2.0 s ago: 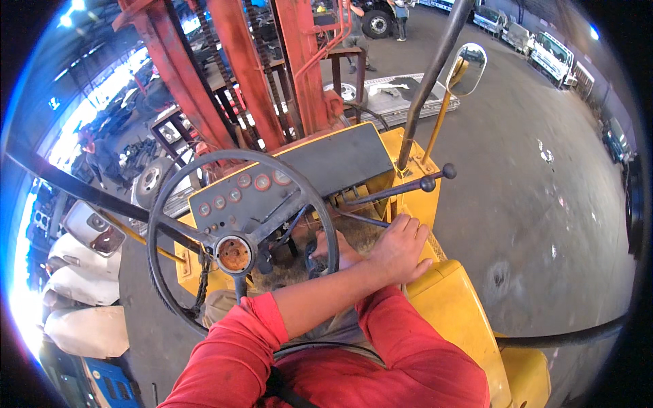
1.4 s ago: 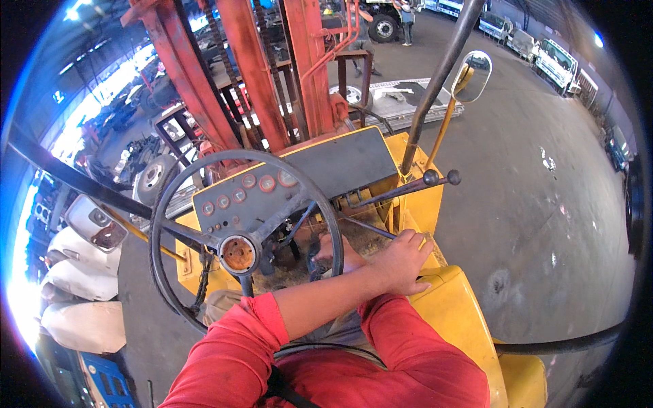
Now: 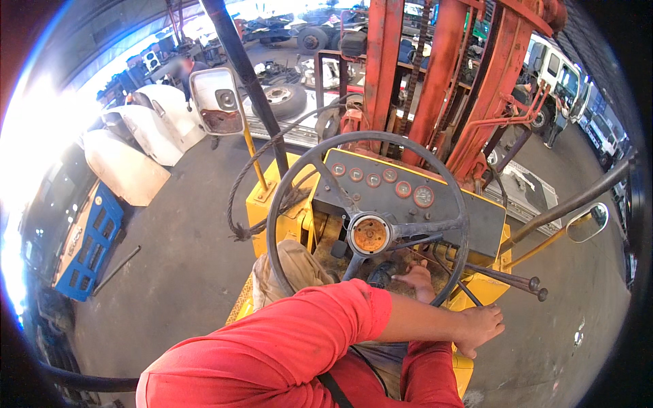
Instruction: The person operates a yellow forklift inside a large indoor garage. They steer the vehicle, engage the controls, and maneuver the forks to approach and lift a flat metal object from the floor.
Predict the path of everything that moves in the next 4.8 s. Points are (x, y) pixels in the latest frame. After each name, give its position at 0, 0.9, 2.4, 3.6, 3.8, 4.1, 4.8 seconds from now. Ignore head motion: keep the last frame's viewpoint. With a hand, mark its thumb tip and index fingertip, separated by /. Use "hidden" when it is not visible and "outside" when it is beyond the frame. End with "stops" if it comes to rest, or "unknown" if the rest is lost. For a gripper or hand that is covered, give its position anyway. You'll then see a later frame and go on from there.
black steering wheel: (368, 227) (368, 227) (367, 231) (329, 235) (322, 232) (315, 237) (327, 226)
thin black gear lever: (467, 292) (424, 240) (416, 235) hidden hidden hidden hidden
left hand: (470, 354)/(492, 327) (408, 272)/(408, 265) (313, 323)/(298, 312) (331, 343)/(322, 330) (303, 271)/(280, 270) (302, 250)/(279, 254) (298, 244)/(277, 251)
right hand: (397, 278)/(407, 274) (392, 278)/(406, 271) (435, 299)/(446, 287) (528, 273)/(533, 280) (526, 274)/(530, 279) (519, 268)/(526, 273) (526, 276)/(530, 280)

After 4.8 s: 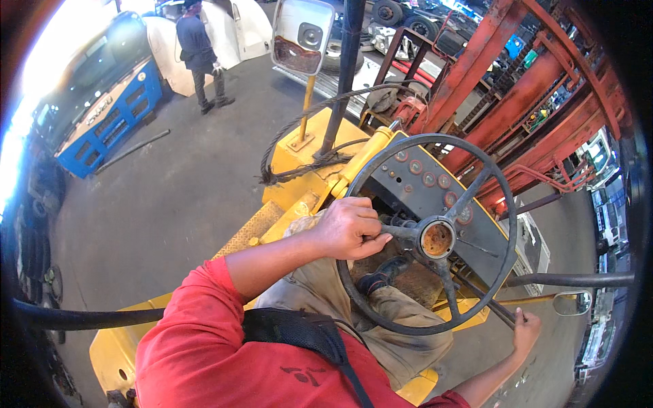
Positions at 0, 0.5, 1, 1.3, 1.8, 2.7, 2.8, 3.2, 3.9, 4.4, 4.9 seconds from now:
black steering wheel: (434, 237) (435, 241) (433, 244) (434, 245) (437, 254) (430, 243) (438, 252) (442, 254) (445, 263) (433, 253) (440, 258)
yellow forklift with red mast: (449, 209) (449, 209) (447, 213) (449, 212) (451, 217) (448, 207) (450, 211) (460, 218) (454, 225) stops
left hand: (387, 237)/(364, 238) (385, 305)/(366, 299) (492, 311)/(487, 303) (518, 201)/(507, 194) (404, 217)/(388, 216) (522, 269)/(515, 261) (527, 238)/(519, 230) (488, 171)/(474, 166) (391, 269)/(374, 271) (379, 272)/(364, 278) (382, 273)/(368, 278)

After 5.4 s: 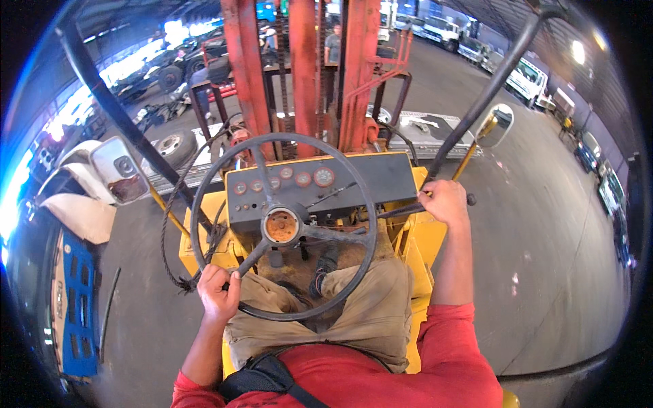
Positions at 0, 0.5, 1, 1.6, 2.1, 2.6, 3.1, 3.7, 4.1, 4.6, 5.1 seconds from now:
black steering wheel: (283, 226) (280, 225) (266, 238) (267, 238) (271, 233) (275, 232) (269, 231) (279, 235) (269, 231) (267, 231) (259, 234)
yellow forklift with red mast: (321, 186) (308, 188) (285, 194) (293, 194) (295, 201) (316, 193) (331, 188) (313, 203) (294, 200) (288, 197) (284, 200)
black hydraulic lever with round knob: (403, 211) (400, 211) (414, 209) (406, 216) (398, 223) (401, 228) (401, 228) (401, 228) (398, 228) stops
left hand: (233, 273)/(226, 285) (237, 274)/(229, 284) (248, 265)/(239, 275) (254, 262)/(244, 271) (232, 277)/(225, 285) (208, 253)/(200, 266) (303, 134)/(295, 141) (217, 183)/(212, 188) (344, 307)/(330, 303) (298, 137)/(291, 144) (216, 274)/(205, 279)
right hand: (419, 194)/(423, 193) (419, 194)/(425, 194) (436, 183)/(441, 184) (453, 179)/(456, 173) (423, 202)/(430, 204) (389, 254)/(395, 245) (330, 194)/(322, 201) (405, 253)/(404, 242) (415, 205)/(429, 211) (418, 200)/(427, 202) (413, 203)/(420, 208)

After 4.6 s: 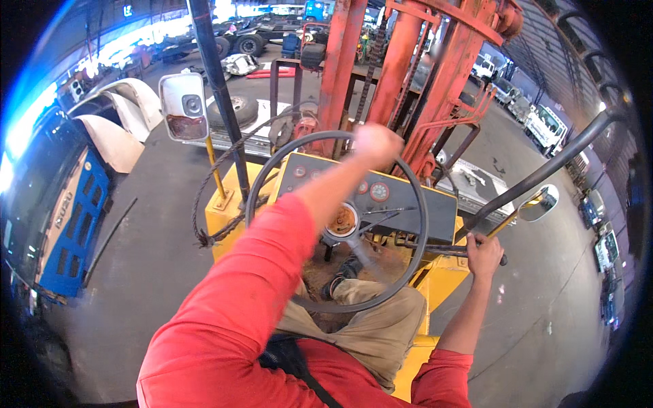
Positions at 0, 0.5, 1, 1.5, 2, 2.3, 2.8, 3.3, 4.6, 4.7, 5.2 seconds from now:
black steering wheel: (339, 220) (339, 220) (335, 216) (330, 214) (326, 211) (323, 209) (314, 208) (305, 205) (288, 196) (286, 195) (282, 191)
yellow forklift with red mast: (368, 197) (374, 199) (362, 194) (358, 195) (349, 191) (346, 192) (338, 193) (328, 194) (313, 190) (312, 189) (303, 183)
black hydraulic lever with round knob: (449, 250) (449, 253) (441, 247) (437, 250) (430, 248) (424, 246) (409, 247) (395, 247) (355, 239) (352, 238) (346, 236)
long flat metal panel: (474, 186) (474, 186) (474, 186) (474, 186) (474, 186) (474, 186) (474, 186) (474, 186) (389, 201) (387, 201) (371, 194)
left hand: (398, 148)/(388, 152) (283, 244)/(269, 244) (429, 188)/(417, 188) (302, 280)/(286, 275) (294, 152)/(284, 160) (308, 138)/(299, 146) (298, 137)/(292, 143) (292, 140)/(290, 140) (279, 138)/(272, 143) stops
right hand: (472, 238)/(478, 242) (469, 239)/(472, 245) (468, 235)/(472, 238) (461, 237)/(466, 242) (455, 235)/(462, 238) (449, 233)/(455, 238) (433, 235)/(440, 239) (421, 237)/(427, 242) (380, 235)/(385, 241) (377, 233)/(382, 240) (371, 231)/(377, 236)

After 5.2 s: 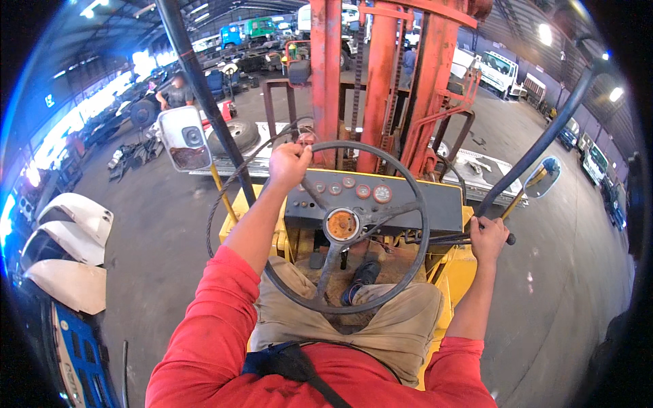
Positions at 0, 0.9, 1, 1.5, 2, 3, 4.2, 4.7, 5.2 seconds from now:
black steering wheel: (342, 225) (320, 213) (319, 211) (309, 203) (300, 193) (286, 177) (285, 169) (284, 172) (278, 166)
yellow forklift with red mast: (373, 201) (343, 192) (341, 191) (331, 183) (322, 175) (305, 161) (303, 150) (316, 150) (317, 145)
black hydraulic lever with round knob: (451, 240) (435, 235) (435, 234) (423, 228) (414, 219) (389, 203) (368, 185) (353, 180) (353, 178)
long flat metal panel: (477, 171) (445, 169) (442, 165) (428, 157) (412, 146) (379, 126) (368, 113) (406, 118) (408, 117)
left hand: (310, 149)/(301, 160) (295, 143)/(288, 151) (294, 141)/(287, 151) (287, 136)/(281, 144) (284, 129)/(279, 137) (277, 120)/(274, 127) (281, 114)/(282, 117) (271, 120)/(267, 126) (235, 178)/(226, 180)
right hand: (474, 219)/(478, 222) (459, 213)/(465, 217) (458, 212)/(464, 215) (446, 206)/(455, 210) (436, 198)/(445, 202) (412, 178)/(423, 186) (385, 162)/(395, 168) (373, 160)/(382, 169) (371, 158)/(378, 167)

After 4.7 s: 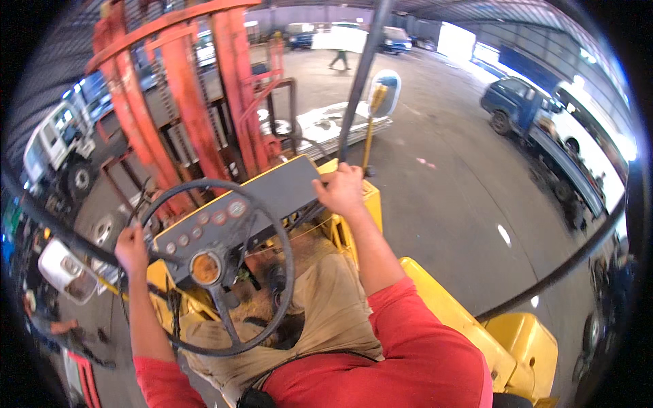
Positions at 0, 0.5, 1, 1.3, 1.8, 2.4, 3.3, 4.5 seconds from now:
black steering wheel: (208, 267) (209, 268) (207, 271) (206, 272) (194, 270) (192, 271) (202, 273) (200, 267)
yellow forklift with red mast: (240, 216) (250, 210) (240, 217) (238, 220) (242, 216) (253, 214) (251, 215) (201, 236)
black hydraulic lever with round knob: (308, 212) (314, 211) (306, 219) (305, 222) hidden hidden hidden (304, 225)
long flat metal panel: (326, 124) (340, 124) (325, 127) (322, 130) (347, 134) (365, 133) (351, 134) (276, 158)
left hand: (138, 225)/(138, 236) (189, 327)/(186, 341) (304, 295)/(288, 300) (281, 212)/(270, 217) (165, 174)/(161, 180) (134, 203)/(132, 214) (173, 329)/(170, 336) (295, 269)/(286, 270)
right hand: (316, 182)/(325, 183) (319, 182)/(326, 185) (316, 186)/(324, 189) (315, 188)/(324, 191) (304, 188)/(312, 194) (313, 191)/(320, 197) (313, 190)/(320, 196) (317, 189)/(328, 191)

